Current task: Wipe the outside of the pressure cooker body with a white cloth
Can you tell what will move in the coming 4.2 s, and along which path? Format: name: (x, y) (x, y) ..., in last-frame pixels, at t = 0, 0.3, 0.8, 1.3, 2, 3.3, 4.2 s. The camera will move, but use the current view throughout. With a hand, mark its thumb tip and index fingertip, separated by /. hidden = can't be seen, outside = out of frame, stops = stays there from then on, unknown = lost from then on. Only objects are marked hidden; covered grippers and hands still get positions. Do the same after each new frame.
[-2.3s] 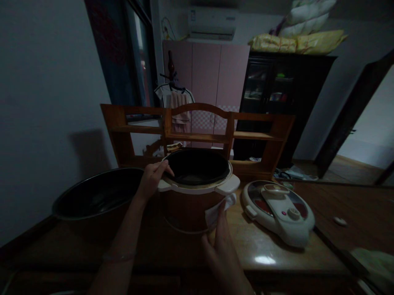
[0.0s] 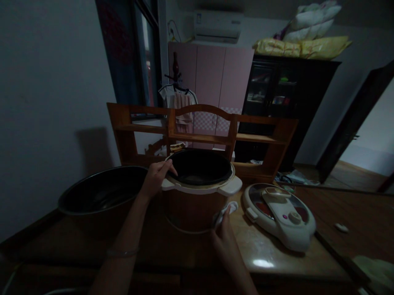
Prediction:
white cloth: hidden (225, 216) (212, 216) (197, 213) (202, 230) (215, 228) (170, 236)

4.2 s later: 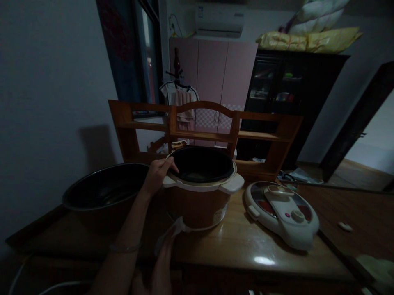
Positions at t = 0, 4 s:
white cloth: (172, 233) (240, 219)
left hand: (173, 158)/(178, 172) (156, 162)/(177, 169)
right hand: (145, 273)/(171, 234) (252, 225)/(249, 209)

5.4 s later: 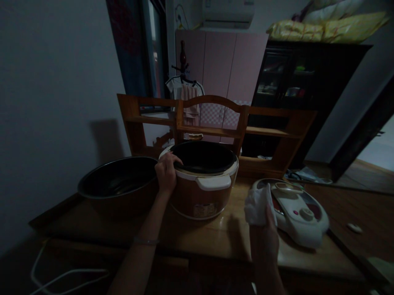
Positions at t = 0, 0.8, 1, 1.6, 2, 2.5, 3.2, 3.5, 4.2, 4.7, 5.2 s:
white cloth: hidden (224, 196) (223, 197) (217, 197) (194, 193) (200, 208) (221, 200) (209, 203) (212, 204) (212, 205) (208, 201)

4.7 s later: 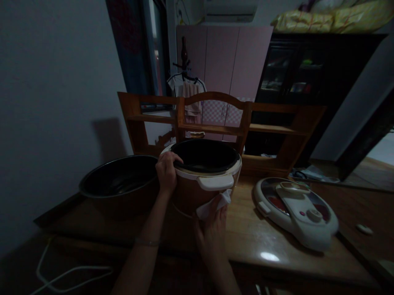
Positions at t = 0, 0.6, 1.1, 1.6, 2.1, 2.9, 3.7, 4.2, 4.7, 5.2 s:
white cloth: (214, 205) (210, 201) (228, 202) (230, 203) (233, 204) (232, 202) (228, 206) (229, 206) (229, 206) (224, 201)
right hand: (196, 216)/(218, 198) (189, 215)/(213, 195) (213, 207)/(233, 195) unknown

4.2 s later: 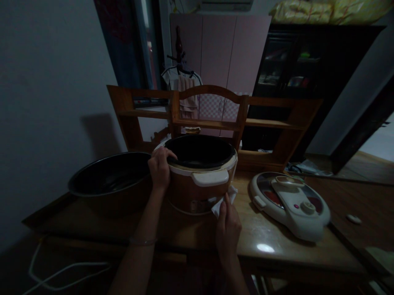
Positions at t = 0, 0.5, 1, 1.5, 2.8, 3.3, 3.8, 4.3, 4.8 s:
white cloth: (224, 201) (224, 201) (219, 197) (218, 197) hidden (211, 202) (211, 201) (212, 200) (236, 212)
right hand: (224, 206)/(226, 194) (225, 206)/(226, 194) (207, 209)/(224, 190) (208, 210)/(227, 193) unknown

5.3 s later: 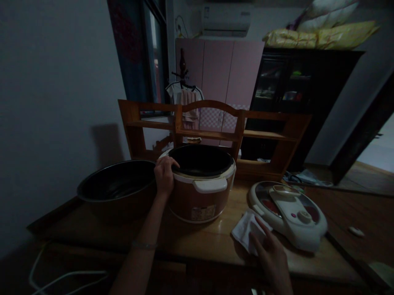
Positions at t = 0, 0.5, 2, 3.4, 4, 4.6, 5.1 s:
white cloth: (248, 230) (240, 234) (232, 193) (230, 194) (230, 196) (232, 199) (228, 195)
right hand: (253, 232)/(257, 220) (242, 231)/(244, 227) (232, 192)/(232, 191) (231, 196)/(230, 185) (234, 199)/(231, 189) (233, 204)/(228, 200) (234, 196)/(229, 191)

